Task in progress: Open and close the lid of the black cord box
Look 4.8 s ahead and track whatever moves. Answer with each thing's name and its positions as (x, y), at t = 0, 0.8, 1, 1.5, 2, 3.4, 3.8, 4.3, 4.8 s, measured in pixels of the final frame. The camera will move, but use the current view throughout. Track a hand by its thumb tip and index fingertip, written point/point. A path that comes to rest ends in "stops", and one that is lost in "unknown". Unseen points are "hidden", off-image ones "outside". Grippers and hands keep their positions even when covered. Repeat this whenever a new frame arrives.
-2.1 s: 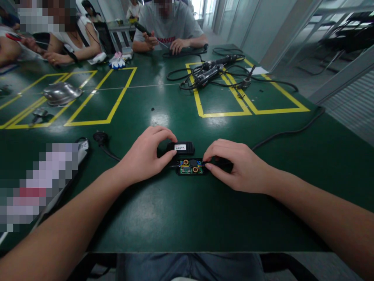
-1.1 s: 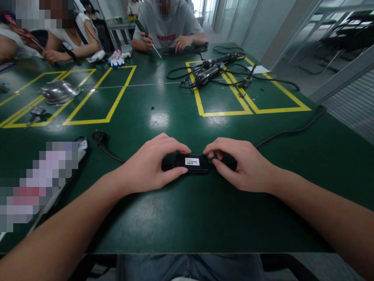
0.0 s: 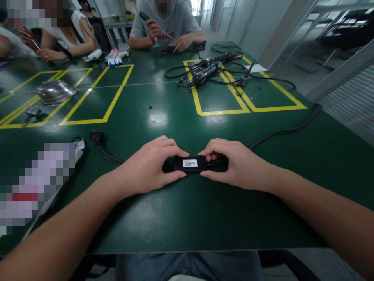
black box lid with white label: (190, 164) (190, 162) (183, 146) (181, 147) (181, 147) (178, 149) (178, 145) (192, 168) (193, 167)
left hand: (183, 173)/(189, 161) (185, 170)/(188, 156) (179, 155)/(176, 147) (177, 164)/(174, 163) (174, 165)/(173, 169) (179, 156)/(185, 149) (175, 154)/(184, 144) (186, 178)/(197, 166) (189, 180)/(199, 166)
right hand: (202, 173)/(201, 163) (200, 173)/(197, 150) (202, 169)/(203, 145) (206, 166)/(207, 166) (207, 165)/(207, 167) (211, 161)/(200, 153) (207, 161)/(198, 146) (204, 177)/(200, 164) (203, 175)/(203, 167)

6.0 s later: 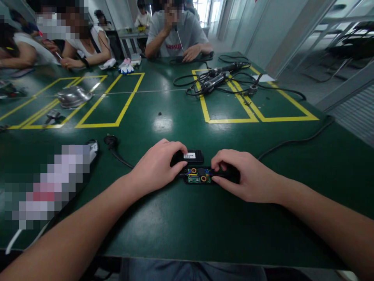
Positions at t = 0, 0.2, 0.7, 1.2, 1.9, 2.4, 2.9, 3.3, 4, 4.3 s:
black box lid with white label: (189, 156) (190, 156) (190, 156) (190, 156) (193, 154) (200, 172) stops
left hand: (183, 162)/(187, 157) (186, 165)/(184, 164) (182, 174)/(182, 178) (178, 176)/(179, 180) (185, 163)/(193, 148) (190, 183)/(201, 170) (190, 185)/(195, 173) stops
right hand: (214, 176)/(215, 173) (214, 174)/(215, 176) (216, 171)/(216, 175) (216, 172)/(218, 178) (224, 174)/(211, 161) (214, 182)/(208, 171) stops

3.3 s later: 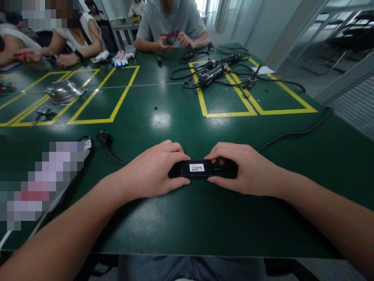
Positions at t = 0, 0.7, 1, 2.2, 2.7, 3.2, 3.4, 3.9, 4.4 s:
right hand: (210, 177)/(207, 168) (209, 178)/(206, 168) (209, 178)/(205, 168) (206, 178)/(204, 168) (206, 178)/(204, 168) (207, 179)/(200, 165) (207, 179)/(200, 163) (207, 179)/(202, 167) (207, 179)/(203, 168)

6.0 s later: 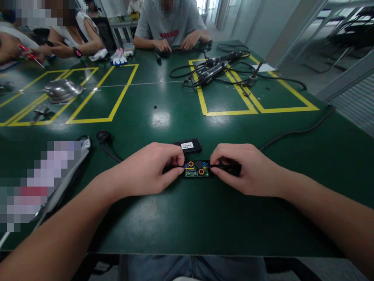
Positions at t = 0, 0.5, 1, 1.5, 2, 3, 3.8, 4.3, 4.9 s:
black box lid with white label: (187, 146) (187, 146) (187, 146) (186, 147) (198, 167) (196, 167) (186, 150) stops
left hand: (179, 170)/(178, 174) (175, 170)/(175, 175) (177, 167)/(176, 173) (181, 153)/(187, 147) (189, 176)/(200, 163) (187, 177)/(196, 164) (179, 156)/(180, 151) (182, 171)/(178, 174) (175, 168)/(175, 175)
right hand: (213, 168)/(214, 171) (213, 167)/(215, 173) (214, 168)/(214, 172) (215, 168)/(218, 172) (216, 177)/(207, 160) (208, 177)/(208, 168) (211, 169)/(210, 171) (212, 169)/(212, 172) (212, 167)/(214, 174)

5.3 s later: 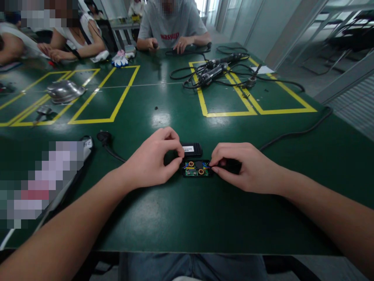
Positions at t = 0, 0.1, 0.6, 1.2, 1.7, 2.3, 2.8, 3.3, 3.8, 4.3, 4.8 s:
black box lid with white label: (188, 150) (187, 149) (196, 160) (197, 167) (196, 166) (195, 157) (188, 149) (188, 149) stops
left hand: (179, 158)/(181, 160) (181, 154)/(185, 149) (189, 167)/(198, 154) (189, 176)/(199, 164) (188, 176)/(197, 165) (191, 166)/(194, 153) (181, 154)/(185, 147) (181, 170)/(176, 173) (176, 169)/(175, 175) (179, 157)/(179, 158) (182, 153)/(190, 143)
right hand: (213, 168)/(212, 172) (214, 167)/(211, 168) (219, 174)/(206, 154) (207, 177)/(206, 168) (207, 176)/(206, 167) (207, 177)/(202, 153) (210, 169)/(210, 169) (210, 168)/(211, 170) (211, 167)/(213, 172) (210, 167)/(211, 171) (213, 167)/(216, 170)

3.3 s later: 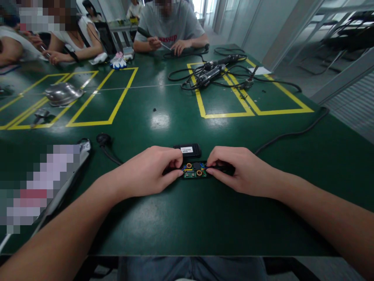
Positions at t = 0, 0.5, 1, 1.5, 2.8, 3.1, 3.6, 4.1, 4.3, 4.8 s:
black box lid with white label: (187, 151) (187, 151) (187, 151) (189, 148) (194, 167) (194, 166) (184, 145) stops
left hand: (180, 172)/(174, 175) (175, 171)/(173, 177) (178, 159)/(178, 160) (180, 154)/(188, 145) (186, 175)/(197, 165) (186, 175)/(197, 164) (179, 152)/(182, 143) (178, 169)/(177, 170) (179, 170)/(178, 173) (175, 167)/(174, 173)
right hand: (209, 169)/(209, 172) (210, 168)/(211, 173) (209, 169)/(210, 172) (212, 168)/(215, 172) (207, 176)/(205, 167) (207, 175)/(204, 166) (208, 166)/(206, 149) (209, 168)/(211, 169) (209, 168)/(209, 170) (212, 167)/(214, 172)

